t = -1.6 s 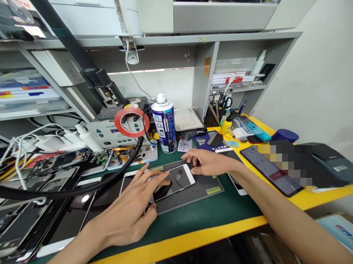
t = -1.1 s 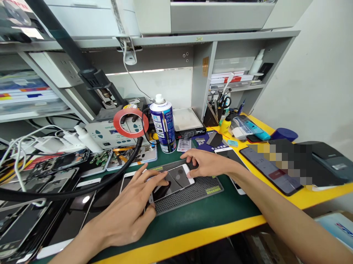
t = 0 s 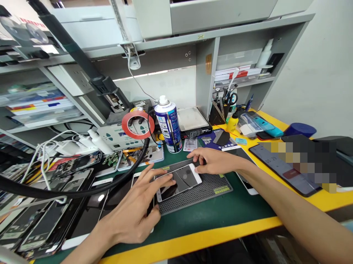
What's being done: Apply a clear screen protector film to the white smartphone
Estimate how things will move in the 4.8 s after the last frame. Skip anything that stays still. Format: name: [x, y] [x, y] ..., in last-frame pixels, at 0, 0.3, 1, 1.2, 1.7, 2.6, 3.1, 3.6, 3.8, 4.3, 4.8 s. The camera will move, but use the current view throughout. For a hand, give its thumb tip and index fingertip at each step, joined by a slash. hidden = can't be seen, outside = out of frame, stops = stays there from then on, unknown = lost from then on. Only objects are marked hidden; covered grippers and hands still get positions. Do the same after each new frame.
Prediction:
left hand: [153, 208]/[175, 181] [152, 213]/[176, 189] [151, 218]/[177, 191] [150, 216]/[174, 193] [151, 216]/[173, 195] [151, 215]/[172, 193] [145, 212]/[167, 195] [139, 215]/[163, 202] [137, 215]/[162, 202] [140, 204]/[159, 191] [144, 210]/[168, 185]
right hand: [195, 171]/[187, 158] [195, 171]/[187, 158] [194, 169]/[188, 159] [190, 171]/[186, 160] [183, 170]/[187, 169] [185, 163]/[188, 168] stops

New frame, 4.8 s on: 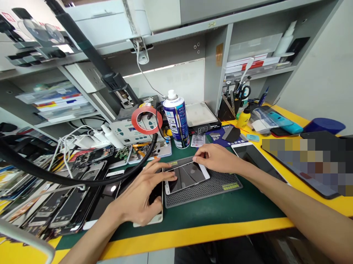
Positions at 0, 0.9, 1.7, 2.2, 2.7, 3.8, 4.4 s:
white smartphone: [186, 177] [186, 177] [186, 177] [186, 177] [186, 176] [186, 177] [182, 147]
left hand: [153, 200]/[176, 179] [154, 191]/[172, 176] [154, 189]/[171, 173] [153, 188]/[171, 171] [168, 186]/[171, 167] [168, 179]/[172, 161] [174, 159]/[177, 157]
right hand: [193, 159]/[197, 164] [194, 159]/[197, 164] [194, 159]/[198, 164] [194, 159]/[198, 164] [196, 161]/[196, 163] [197, 166]/[196, 163] [201, 150]/[200, 146]

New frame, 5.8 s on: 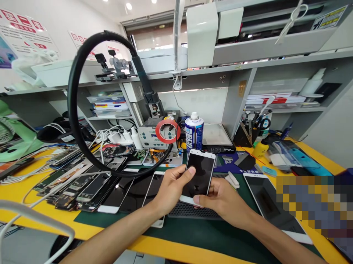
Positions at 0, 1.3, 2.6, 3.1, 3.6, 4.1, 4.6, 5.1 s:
white smartphone: [197, 177] [197, 175] [199, 176] [198, 173] [201, 184] [208, 194] [208, 195] [208, 198]
left hand: [195, 168]/[196, 180] [194, 167]/[192, 179] [196, 171]/[195, 179] [196, 168]/[200, 170] [197, 179]/[202, 183] [205, 189]/[211, 194] [204, 189]/[207, 191] [206, 191]/[208, 194]
right hand: [194, 199]/[196, 196] [198, 184]/[198, 191] [198, 191]/[198, 188] [200, 202]/[193, 179] [203, 188]/[205, 174] [214, 176]/[208, 168] [221, 162]/[210, 170] [210, 189]/[204, 170]

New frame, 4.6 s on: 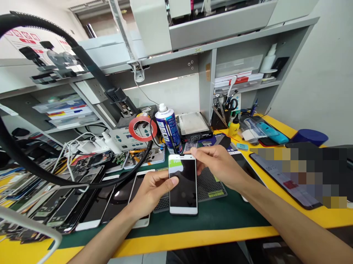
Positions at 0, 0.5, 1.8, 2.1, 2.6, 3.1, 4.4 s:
white smartphone: [183, 184] [184, 186] [185, 202] [184, 202] [185, 202] [185, 195] [175, 175]
left hand: [179, 179]/[184, 180] [181, 181]/[185, 183] [176, 177]/[180, 185] [179, 179]/[178, 185] [168, 169]/[179, 181] [182, 190]/[184, 181] [168, 165]/[170, 170]
right hand: [189, 150]/[183, 160] [183, 178]/[178, 161] [180, 185]/[172, 172] [179, 183]/[172, 173] [180, 182]/[172, 171] [179, 174]/[175, 164] [176, 184]/[175, 177]

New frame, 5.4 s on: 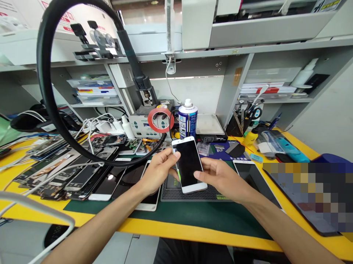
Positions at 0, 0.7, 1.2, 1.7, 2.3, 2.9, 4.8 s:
white smartphone: [189, 165] [191, 170] [200, 178] [185, 172] [174, 170] [180, 181] [177, 177]
small white cleaning wipe: hidden hidden hidden hidden [225, 169] [201, 187] [187, 169]
left hand: [182, 153]/[183, 159] [181, 153]/[184, 164] [188, 178]/[186, 154] [189, 161]/[192, 159] [180, 154]/[187, 162] [182, 157]/[191, 164] [186, 164]/[188, 168]

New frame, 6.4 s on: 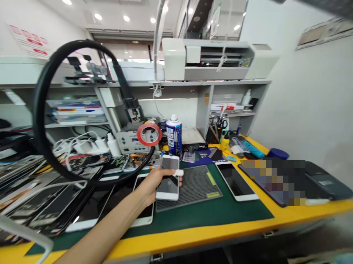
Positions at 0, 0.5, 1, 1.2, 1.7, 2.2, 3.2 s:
white smartphone: [169, 178] [169, 178] [167, 177] [165, 176] [164, 175] [162, 173] [170, 182]
small white cleaning wipe: [179, 173] [178, 173] [175, 174] [170, 168] [169, 159] [169, 169] [172, 156]
left hand: [177, 172]/[177, 170] [177, 172]/[176, 170] [177, 172]/[174, 168] [172, 170]/[170, 167] unknown

